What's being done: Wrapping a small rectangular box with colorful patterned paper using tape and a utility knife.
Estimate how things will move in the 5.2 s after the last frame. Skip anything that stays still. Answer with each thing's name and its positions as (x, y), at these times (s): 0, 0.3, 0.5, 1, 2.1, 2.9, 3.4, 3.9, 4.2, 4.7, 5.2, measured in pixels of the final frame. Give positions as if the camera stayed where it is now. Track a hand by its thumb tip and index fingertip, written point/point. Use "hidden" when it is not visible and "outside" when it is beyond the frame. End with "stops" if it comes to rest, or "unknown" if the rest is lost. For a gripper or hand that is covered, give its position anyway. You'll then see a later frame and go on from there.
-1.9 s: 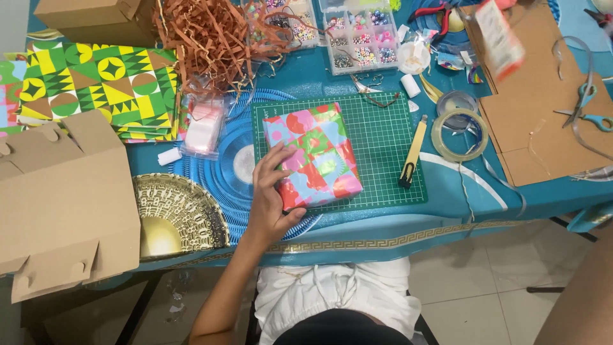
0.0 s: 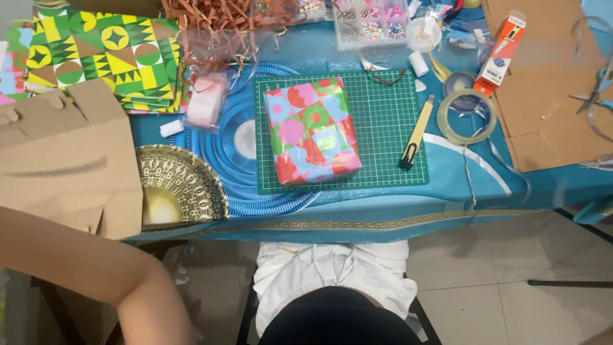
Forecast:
box wrapped in colorful patterned paper: (312, 132) (312, 132) (312, 132) (312, 132) (305, 133) (292, 137) stops
long silver ribbon: hidden (303, 103) (313, 115) (302, 112) (293, 114) (290, 123) (288, 112) (285, 111) (287, 112) (284, 112) (286, 105)
yellow utility knife: (417, 133) (417, 133) (417, 133) (417, 133) (491, 144) (483, 168) (479, 184) (435, 193) (433, 195) (432, 191) (444, 200)

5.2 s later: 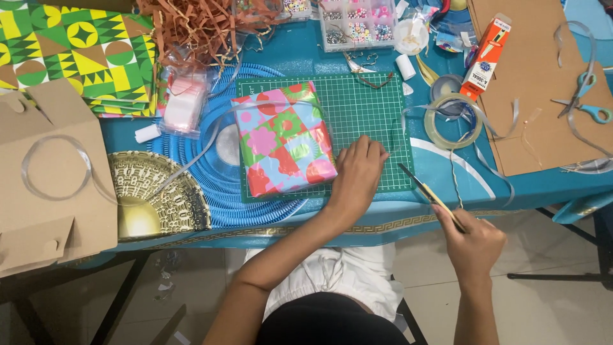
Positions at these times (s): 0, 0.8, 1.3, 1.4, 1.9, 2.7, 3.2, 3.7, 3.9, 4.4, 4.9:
long silver ribbon: (276, 103) (274, 105) (275, 106) (275, 107) (277, 110) (276, 114) (275, 119) (273, 116) (271, 111) (266, 105) (267, 111)
yellow utility knife: (435, 198) (430, 194) (433, 198) (431, 198) (432, 199) (436, 201) (426, 190) (416, 182) (424, 186) (443, 191) (440, 191)
left hand: (386, 153)/(380, 158) (399, 169)/(417, 158) (407, 176)/(408, 162) (404, 177)/(407, 134) (404, 178)/(415, 152) (404, 178)/(403, 175) (398, 174)/(396, 176) (392, 170)/(392, 173) (390, 168)/(390, 170) (378, 151)/(378, 156) (387, 161)/(390, 168)
right hand: (434, 209)/(448, 228) (427, 202)/(437, 212) (432, 206)/(440, 218) (431, 207)/(441, 221) (432, 202)/(440, 223) (436, 205)/(444, 227) (436, 195)/(434, 224) (430, 189)/(429, 218) (436, 195)/(437, 219) (455, 198)/(448, 208) (448, 203)/(464, 191)

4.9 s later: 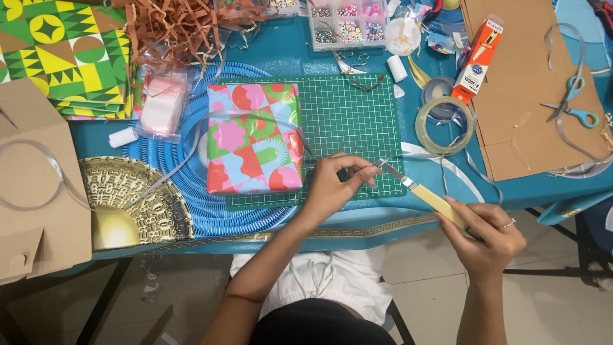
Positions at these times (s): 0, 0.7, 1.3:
yellow utility knife: (430, 197) (428, 192) (419, 175)
right hand: (437, 210)/(454, 199) (434, 200)/(449, 190) (435, 182)/(447, 177)

